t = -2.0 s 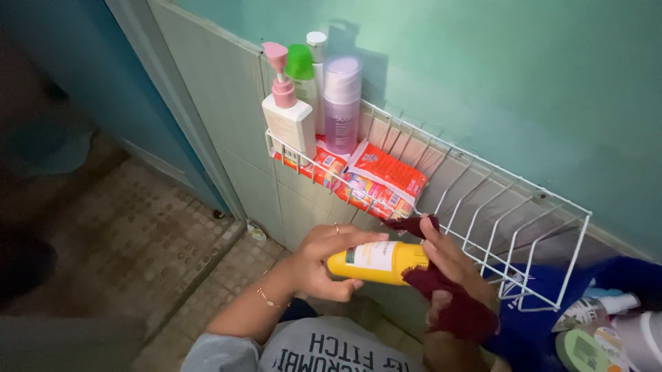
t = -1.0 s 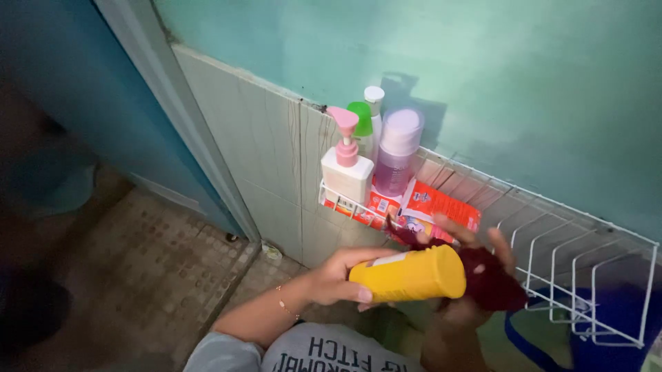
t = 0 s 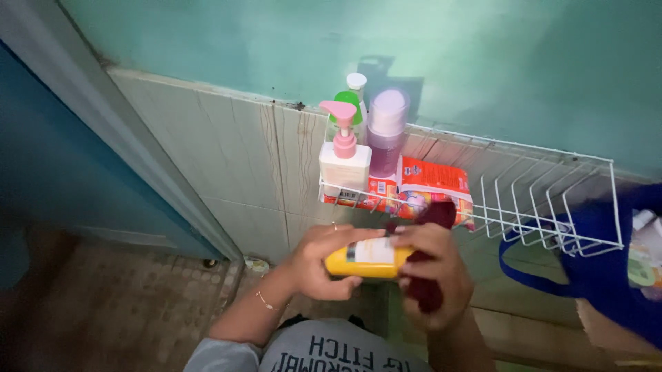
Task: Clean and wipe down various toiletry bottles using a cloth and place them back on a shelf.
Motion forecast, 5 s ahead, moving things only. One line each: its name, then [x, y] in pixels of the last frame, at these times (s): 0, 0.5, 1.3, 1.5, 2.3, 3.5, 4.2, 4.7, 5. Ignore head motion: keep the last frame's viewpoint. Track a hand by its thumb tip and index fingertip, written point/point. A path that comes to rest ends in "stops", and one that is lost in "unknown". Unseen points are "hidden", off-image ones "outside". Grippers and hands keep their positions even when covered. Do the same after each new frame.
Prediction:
yellow bottle: [372, 258] [377, 254] [399, 256] [416, 246] [481, 274] [486, 279] [518, 332] [499, 275] [485, 269]
maroon cloth: [426, 271] [409, 283] [464, 262] [466, 267] [551, 278] [486, 284] [514, 285] [573, 260] [606, 311]
left hand: [355, 281]/[376, 232] [355, 284]/[367, 233] [381, 294]/[389, 238] [392, 282]/[402, 228] [463, 310]/[441, 227] [488, 309]/[502, 271] [472, 332]/[516, 323] [455, 303]/[467, 284] [455, 306]/[452, 260]
right hand: [401, 271]/[409, 263] [389, 288]/[449, 244] [446, 273]/[528, 231] [432, 271]/[511, 220] [538, 270]/[546, 196] [454, 299]/[491, 216] [512, 302]/[472, 285] [582, 271]/[516, 206] [572, 308]/[574, 270]

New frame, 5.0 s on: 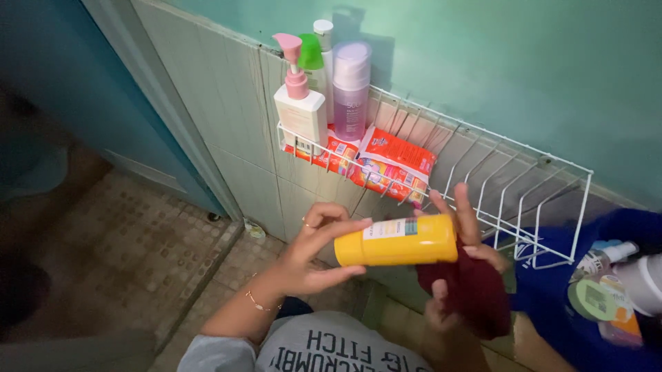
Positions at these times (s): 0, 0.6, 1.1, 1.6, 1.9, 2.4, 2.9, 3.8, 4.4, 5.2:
yellow bottle: [396, 242] [366, 257] [363, 255] [347, 257] [350, 254] [341, 235] [353, 250] [372, 248] [381, 246] [335, 136]
maroon cloth: [471, 289] [396, 261] [392, 242] [386, 252] [393, 267] [399, 235] [411, 246] [425, 262] [436, 260] [413, 170]
left hand: [361, 272]/[364, 224] [364, 282]/[377, 236] [362, 276]/[363, 243] [354, 275]/[355, 241] [352, 276]/[361, 236] [351, 255]/[354, 212] [362, 271]/[365, 229] [361, 270]/[372, 227] [351, 259]/[366, 225] [301, 151]/[341, 95]
right hand: [438, 279]/[459, 248] [382, 270]/[386, 222] [398, 257]/[396, 227] [385, 263]/[397, 230] [392, 281]/[406, 244] [409, 238]/[443, 198] [391, 266]/[443, 197] [436, 276]/[435, 225] [435, 234]/[435, 210] [423, 136]/[422, 118]

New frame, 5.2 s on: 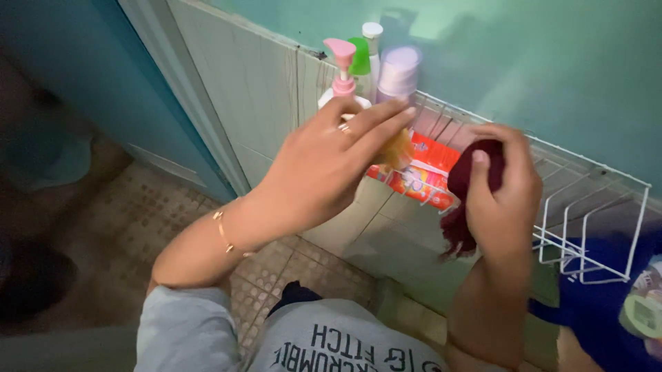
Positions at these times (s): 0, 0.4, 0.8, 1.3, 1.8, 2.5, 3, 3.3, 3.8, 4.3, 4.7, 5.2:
yellow bottle: [395, 151] [389, 100] [387, 93] [397, 99] [391, 114] [388, 130] [396, 134] [397, 134] [399, 136] [391, 132] [385, 134] [385, 134]
maroon cloth: [468, 186] [433, 149] [431, 135] [428, 144] [421, 145] [406, 167] [403, 179] [403, 182] [406, 188] [416, 182] [431, 149] [401, 107]
lilac bottle: [395, 83] [395, 83] [417, 80] [428, 82] [424, 84] [402, 92] stops
slim white bottle: [372, 57] [372, 57] [372, 57] [372, 57] [372, 57] [372, 57] [372, 57] [372, 57] [372, 57] [372, 57] [372, 57] [367, 43]
left hand: [354, 164]/[408, 110] [378, 136]/[416, 89] [380, 132]/[410, 81] [387, 134]/[423, 94] [380, 134]/[409, 96] [354, 133]/[340, 60] [356, 127]/[351, 59] [353, 132]/[345, 62] [348, 143]/[345, 61] [342, 147]/[339, 63] [333, 104]/[344, 54] [336, 99]/[351, 60]
right hand: [482, 150]/[481, 131] [429, 108]/[438, 69] [423, 92]/[434, 60] [429, 88]/[442, 64] [421, 94]/[430, 59] [373, 161]/[431, 106] [371, 157]/[411, 153] [373, 160]/[411, 154] [375, 168]/[401, 154] [386, 156]/[414, 137] [434, 128]/[442, 91] [398, 63]/outside

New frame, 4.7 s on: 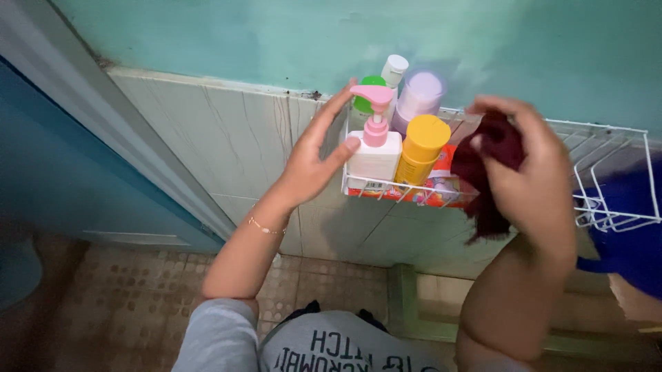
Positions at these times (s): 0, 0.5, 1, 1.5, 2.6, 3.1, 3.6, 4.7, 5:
maroon cloth: [484, 165] [444, 133] [440, 132] [530, 125] outside outside outside outside outside
slim white bottle: [392, 76] [375, 71] [370, 68] [374, 84] stops
left hand: [358, 143]/[352, 88] [357, 137]/[356, 90] [359, 141]/[350, 85] [369, 175]/[340, 111] [632, 223]/outside outside [660, 266]/outside outside outside
right hand: [480, 143]/[481, 106] [428, 89]/[405, 18] [420, 87]/[393, 23] [545, 105]/[561, 40] outside outside outside outside outside

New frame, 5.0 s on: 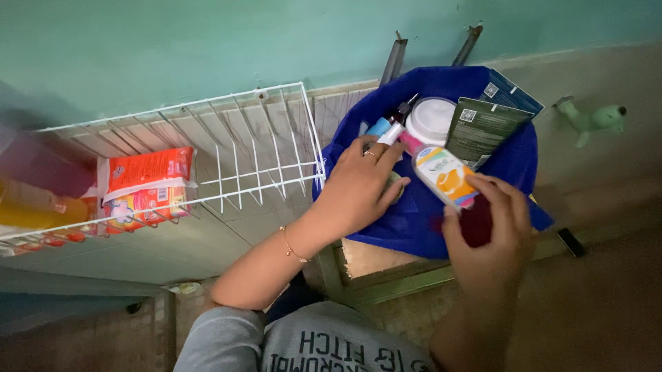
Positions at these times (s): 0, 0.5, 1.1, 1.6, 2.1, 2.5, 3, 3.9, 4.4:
maroon cloth: [475, 220] [504, 240] [489, 215] [353, 221] [227, 219] [188, 207] [163, 221] [196, 200] [199, 193]
white and orange Soffell bottle with pink cap: [443, 174] [449, 204] [413, 205] [312, 185] [162, 215] [136, 224] [116, 203] [130, 212] [128, 213]
left hand: [404, 184]/[403, 143] [392, 201]/[400, 170] [372, 240]/[353, 216] [296, 238]/[271, 210] [189, 253]/[157, 208] [166, 253]/[146, 207] [156, 243]/[136, 196] [155, 239]/[149, 191] [156, 238]/[150, 190]
right hand: [449, 209]/[473, 178] [465, 234]/[490, 205] [459, 216]/[515, 203] [334, 231]/[338, 205] [238, 234]/[207, 195] [206, 226]/[162, 187] [186, 246]/[136, 224] [218, 222]/[171, 185] [219, 218]/[175, 177]

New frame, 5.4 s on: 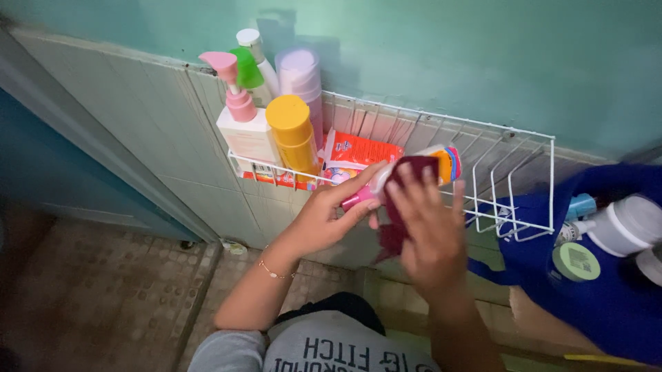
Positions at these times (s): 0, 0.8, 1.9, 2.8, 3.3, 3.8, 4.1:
maroon cloth: [403, 196] [405, 195] [402, 196] [407, 200] [431, 189] [426, 190] [438, 188]
right hand: [415, 225]/[395, 182] [416, 228]/[397, 182] [403, 228]/[387, 191] [414, 232]/[398, 188] [428, 212]/[421, 171] [423, 222]/[412, 181] [431, 212]/[427, 172]

